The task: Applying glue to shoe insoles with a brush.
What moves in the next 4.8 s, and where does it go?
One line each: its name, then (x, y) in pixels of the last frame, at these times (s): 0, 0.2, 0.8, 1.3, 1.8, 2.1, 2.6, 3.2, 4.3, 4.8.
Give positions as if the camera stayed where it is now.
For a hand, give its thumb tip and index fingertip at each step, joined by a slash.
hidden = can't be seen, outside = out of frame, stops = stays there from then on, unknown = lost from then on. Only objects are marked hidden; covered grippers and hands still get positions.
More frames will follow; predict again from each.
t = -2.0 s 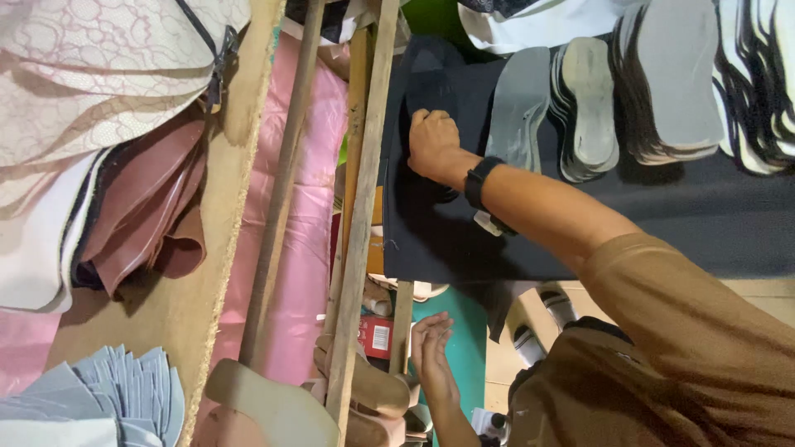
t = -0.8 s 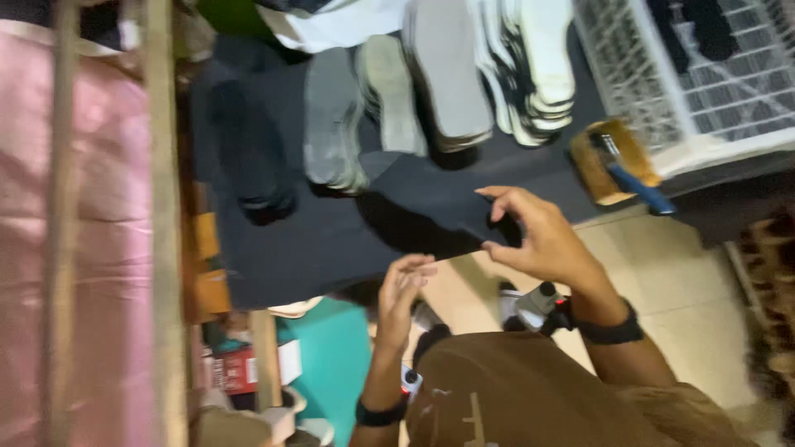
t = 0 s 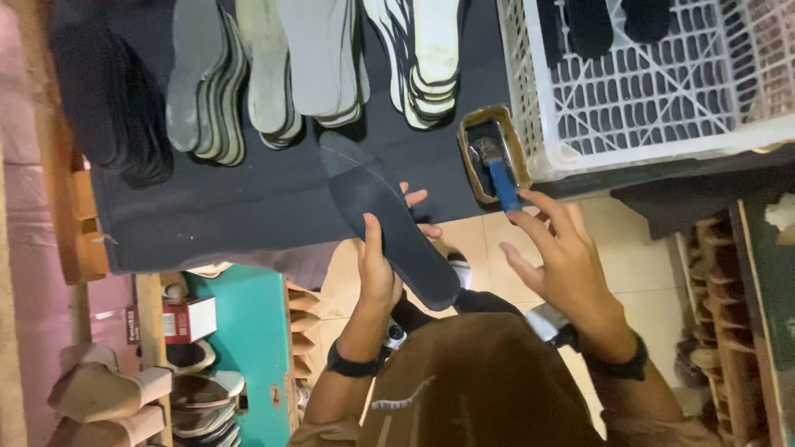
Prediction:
black insole: (388, 223) (392, 233) (404, 225) (405, 212) (402, 199) (403, 206) (405, 211) (415, 215) (422, 213) (419, 206)
blue-handled glue brush: (501, 180) (498, 182) (527, 194) (523, 202) (519, 188) (518, 196) (531, 201) (447, 222) (439, 224) (460, 207)
left hand: (361, 213)/(399, 185) (335, 228)/(407, 193) (356, 208)/(435, 209) (365, 191)/(437, 198) (363, 182)/(425, 171) (364, 188)/(425, 178) (368, 191)/(426, 178) (380, 199)/(432, 178) (388, 196)/(443, 180) (382, 194)/(427, 169)
right hand: (502, 243)/(513, 210) (506, 229)/(504, 203) (525, 208)/(529, 197) (525, 217)/(531, 204) (523, 203)/(529, 197) (521, 202)/(529, 192) (538, 222)/(544, 211) (463, 258)/(468, 248) (460, 263)/(461, 252) (470, 245)/(479, 232)

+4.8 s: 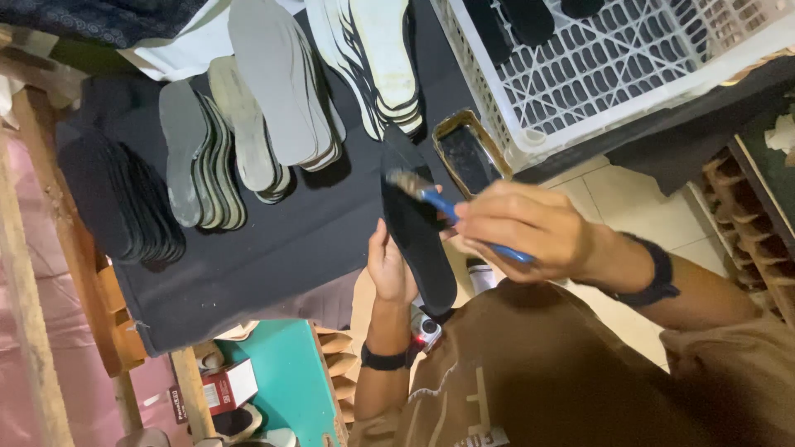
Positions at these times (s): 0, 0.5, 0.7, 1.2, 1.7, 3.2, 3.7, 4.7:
blue-handled glue brush: (452, 212) (449, 276) (455, 263) (459, 229) (485, 234) (490, 218) (484, 220) (472, 295)
left hand: (379, 219)/(414, 186) (357, 214)/(409, 182) (363, 216)/(412, 183) (378, 217)/(413, 187) (376, 213)/(437, 194) (387, 219)/(426, 206) (388, 222)/(431, 210) (389, 228)/(424, 205)
right hand: (463, 242)/(465, 227) (477, 310)/(459, 292) (469, 281)/(461, 266) (471, 257)/(468, 244) (494, 265)/(494, 253) (494, 242)/(497, 230) (487, 253)/(491, 240) (488, 324)/(486, 315)

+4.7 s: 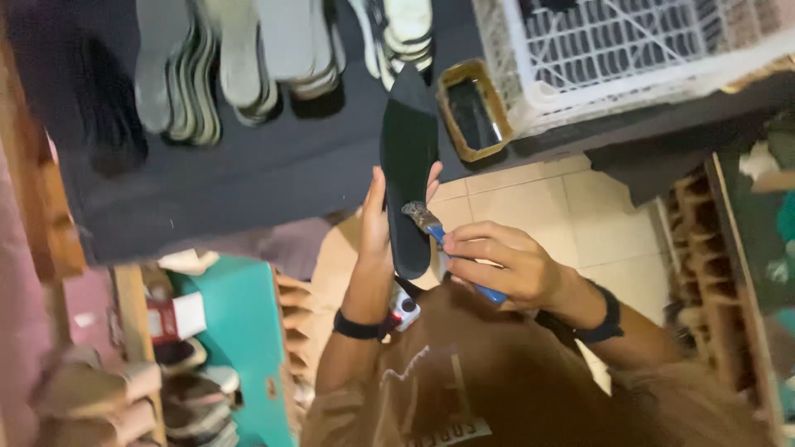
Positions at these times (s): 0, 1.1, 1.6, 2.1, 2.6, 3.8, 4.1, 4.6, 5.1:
black insole: (409, 169) (280, 205) (275, 199) (250, 194) (273, 187) (213, 147) (204, 149) (195, 149) (204, 148)
blue-handled glue brush: (446, 243) (331, 294) (293, 244) (248, 284) (231, 194) (212, 263) (210, 241) (194, 277) (190, 278)
left hand: (373, 169)/(414, 155) (252, 217)/(277, 188) (250, 228)/(276, 199) (212, 215)/(258, 186) (242, 201)/(274, 176) (181, 174)/(197, 132) (170, 180)/(189, 137) (164, 174)/(177, 132) (172, 170)/(187, 130)
right hand: (455, 276)/(456, 264) (342, 324)/(337, 310) (300, 278)/(298, 269) (256, 309)/(247, 302) (237, 209)/(235, 194) (235, 290)/(213, 278) (220, 260)/(215, 248) (216, 309)/(201, 297) (209, 304)/(192, 292)

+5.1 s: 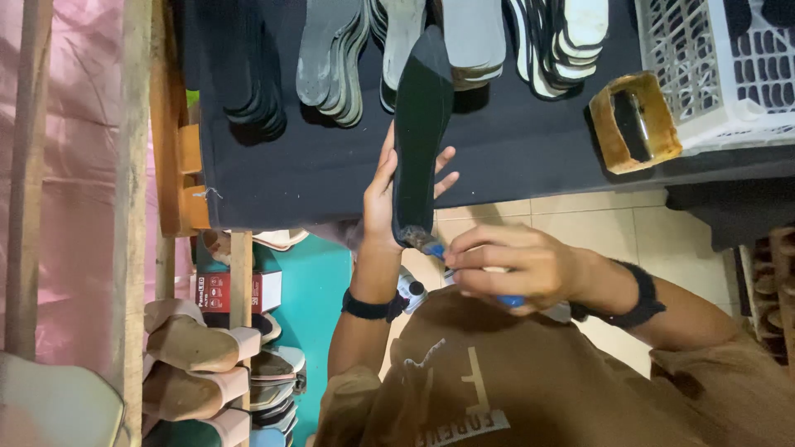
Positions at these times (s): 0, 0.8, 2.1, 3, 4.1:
black insole: (420, 134) (434, 129) (543, 153) (611, 158) (610, 144)
blue-handled glue brush: (453, 260) (492, 215) (622, 201) (703, 241) (767, 240)
left hand: (391, 152)/(401, 115) (400, 153)/(410, 116) (507, 173)/(520, 139) (579, 187)/(584, 149) (588, 177)/(578, 139)
right hand: (470, 287)/(460, 274) (499, 232)/(503, 220) (621, 216)/(636, 206) (711, 269)/(718, 259) (773, 273)/(784, 262)

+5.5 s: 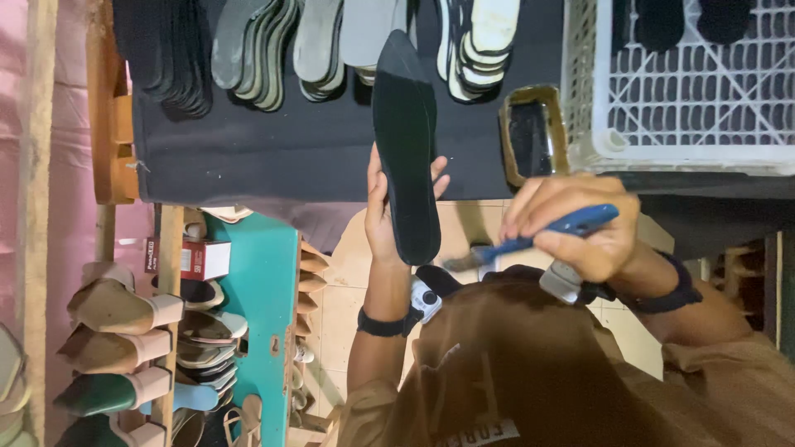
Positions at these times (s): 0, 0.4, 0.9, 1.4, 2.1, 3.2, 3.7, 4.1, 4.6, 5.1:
black insole: (406, 147) (395, 137) (359, 138) (335, 141) (337, 151) (333, 153) (325, 156) (339, 165) (324, 148) (337, 164)
blue-handled glue brush: (524, 241) (376, 181) (308, 232) (323, 215) (328, 192) (316, 140) (280, 246) (296, 142) (272, 251) (337, 153)
left hand: (376, 177)/(380, 137) (351, 159)/(397, 146) (303, 152)/(345, 124) (300, 160)/(325, 128) (302, 172)/(328, 142) (293, 170)/(317, 142) (288, 171)/(308, 141) (300, 181)/(324, 153) (288, 162)/(307, 131) (297, 173)/(322, 147)
right hand: (533, 241)/(526, 240) (397, 207)/(396, 201) (336, 263)/(328, 250) (346, 244)/(342, 236) (353, 220)/(352, 208) (342, 168)/(340, 157) (300, 267)/(300, 257) (321, 163)/(322, 151) (298, 296)/(296, 274) (355, 164)/(361, 158)

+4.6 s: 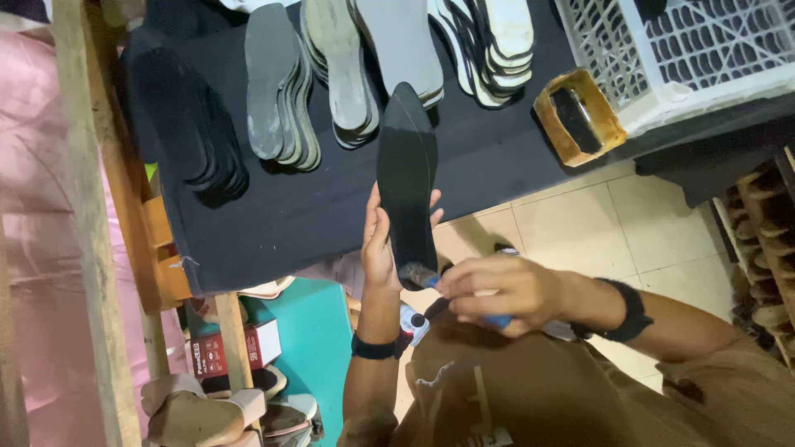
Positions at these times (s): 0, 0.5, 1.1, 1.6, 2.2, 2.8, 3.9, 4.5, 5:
black insole: (407, 186) (424, 197) (410, 196) (432, 202) (497, 201) (600, 179) (685, 167) outside outside
blue-handled glue brush: (450, 291) (503, 173) (464, 303) (617, 136) (596, 146) (586, 149) stops
left hand: (378, 209)/(384, 175) (390, 217)/(401, 186) (381, 213)/(386, 181) (404, 216)/(410, 186) (471, 214)/(471, 183) (579, 195)/(564, 160) (680, 179)/(649, 149) (577, 175)/(578, 156) (446, 210)/(450, 193)
right hand: (473, 330)/(459, 309) (507, 181)/(516, 173) (468, 324)/(467, 310) (636, 142)/(640, 132) (633, 167)/(625, 153) (731, 195)/(733, 167) (716, 193)/(692, 179) outside outside

